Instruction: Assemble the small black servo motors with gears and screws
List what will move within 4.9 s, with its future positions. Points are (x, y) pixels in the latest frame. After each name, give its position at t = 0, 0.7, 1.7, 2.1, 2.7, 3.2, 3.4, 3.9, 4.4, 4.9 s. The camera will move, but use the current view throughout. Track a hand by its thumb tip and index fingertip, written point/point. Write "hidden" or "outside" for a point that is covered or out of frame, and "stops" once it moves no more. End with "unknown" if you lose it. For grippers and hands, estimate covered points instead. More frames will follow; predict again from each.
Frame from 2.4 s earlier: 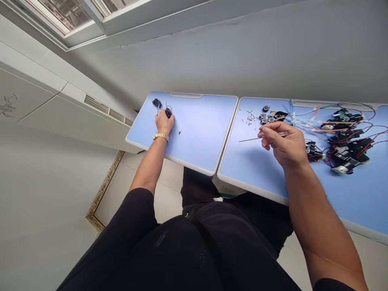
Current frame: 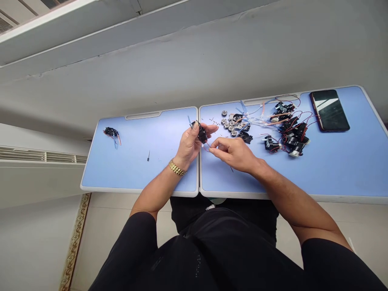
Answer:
small black servo motor with wires: (201, 133) (207, 135) (214, 138) (220, 143) (224, 147) stops
thin red-handled screwdriver: (223, 158) (241, 138) (238, 133) (242, 133) (242, 140) (241, 142) (240, 142) (235, 144) hidden hidden
left hand: (197, 121)/(207, 127) (210, 136)/(213, 129) (221, 141)/(220, 135) (225, 148)/(223, 141) (223, 155)/(223, 144) stops
right hand: (210, 150)/(213, 154) (248, 119)/(240, 128) (252, 122)/(240, 130) (261, 115)/(249, 127) (241, 134)/(237, 141) (237, 139)/(235, 144) (237, 140)/(234, 145) (229, 148)/(231, 151) (230, 140)/(232, 146) (229, 142)/(233, 146)

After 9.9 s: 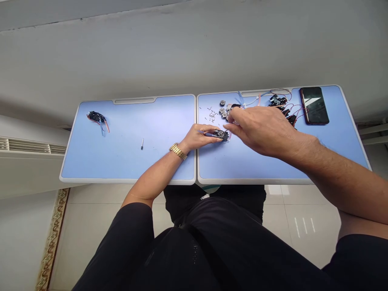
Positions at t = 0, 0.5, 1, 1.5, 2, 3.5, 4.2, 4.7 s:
thin red-handled screwdriver: hidden hidden hidden (247, 117) (241, 118) (250, 133) (251, 135) (245, 137)
right hand: (230, 125)/(231, 127) (232, 125)/(231, 130) (231, 127)/(229, 128) (243, 116)/(237, 118) (234, 116)/(228, 115) (252, 128)/(247, 135) (251, 134)/(248, 136) (243, 137)/(243, 142)

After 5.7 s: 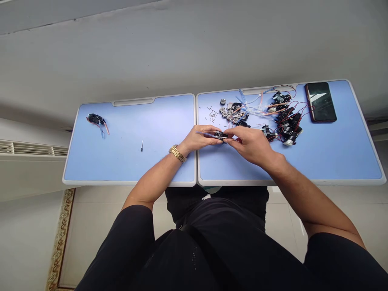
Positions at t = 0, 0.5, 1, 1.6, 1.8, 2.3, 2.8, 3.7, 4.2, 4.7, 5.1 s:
small black servo motor with wires: (219, 136) (219, 137) (218, 137) (218, 138) (219, 138) (219, 141) (222, 141) (221, 138) (222, 140) (224, 146) (224, 145)
thin red-handled screwdriver: (227, 138) (225, 141) (223, 144) (225, 146) (225, 143) (228, 147) (226, 141) (231, 144) (230, 133) (238, 124) (226, 122)
left hand: (223, 144)/(222, 134) (222, 144)/(222, 135) (222, 145)/(223, 136) (223, 147)/(224, 142) (223, 146)/(222, 143) (223, 148)/(224, 143) (223, 149)/(227, 139) (224, 146)/(224, 137) (223, 147)/(224, 136) (224, 153)/(226, 143) (224, 153)/(226, 143)
right hand: (228, 139)/(223, 136) (233, 136)/(228, 141) (231, 136)/(225, 141) (227, 142)/(225, 142) (229, 140)/(227, 139) (231, 141)/(224, 142) (228, 145)/(231, 141) (228, 140)/(229, 138) (223, 139)/(231, 136) (235, 128)/(235, 124) (227, 123)/(225, 120)

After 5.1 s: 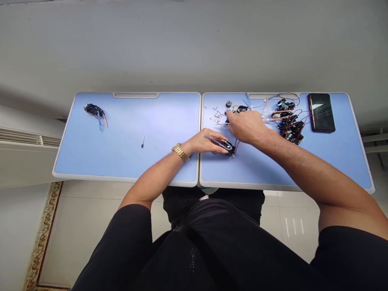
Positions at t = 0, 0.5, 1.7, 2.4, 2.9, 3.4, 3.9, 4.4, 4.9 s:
small black servo motor with wires: (228, 147) (227, 143) (226, 142) (223, 142) (223, 139) (224, 138) (223, 138) (220, 134) (222, 135)
thin red-handled screwdriver: (230, 124) (242, 127) (236, 138) (240, 134) (240, 131) (242, 131) (241, 131) (243, 129) (236, 138)
left hand: (228, 155)/(230, 145) (228, 151)/(229, 141) (228, 147)/(228, 141) (226, 135)/(234, 139) (226, 133)/(235, 133) (227, 133)/(236, 134) (227, 134)/(237, 135) (223, 125)/(233, 129) (225, 127)/(229, 129)
right hand: (231, 125)/(230, 122) (239, 129)/(236, 128) (227, 142)/(228, 137) (228, 134)/(231, 136) (231, 132)/(233, 137) (230, 133)/(233, 136) (228, 134)/(232, 136) (240, 129)/(235, 133) (235, 138)/(230, 140)

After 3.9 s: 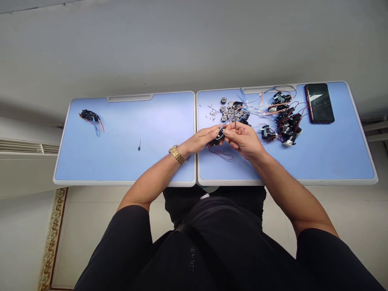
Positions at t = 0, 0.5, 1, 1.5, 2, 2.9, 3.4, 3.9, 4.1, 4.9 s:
small black servo motor with wires: (218, 137) (216, 132) (217, 133) (217, 135) (215, 134) (213, 130) (214, 134) (218, 139) (217, 139) (218, 131)
thin red-handled screwdriver: (236, 128) (238, 126) (232, 135) (227, 134) (221, 131) (230, 130) (229, 126) (228, 132) (228, 133) (232, 130)
left hand: (222, 132)/(233, 132) (217, 123)/(228, 127) (219, 125)/(224, 127) (219, 125)/(222, 127) (213, 122)/(218, 128) (213, 121)/(217, 121) (216, 123)/(218, 127) (224, 128)/(215, 136) (220, 123)/(213, 137) (223, 145)/(224, 118)
right hand: (222, 132)/(228, 134) (234, 127)/(231, 130) (230, 136)/(226, 138) (227, 138)/(226, 141) (221, 136)/(219, 140) (230, 132)/(226, 136) (223, 126)/(225, 127) (218, 134)/(224, 140) (215, 139)/(225, 144) (218, 130)/(225, 139)

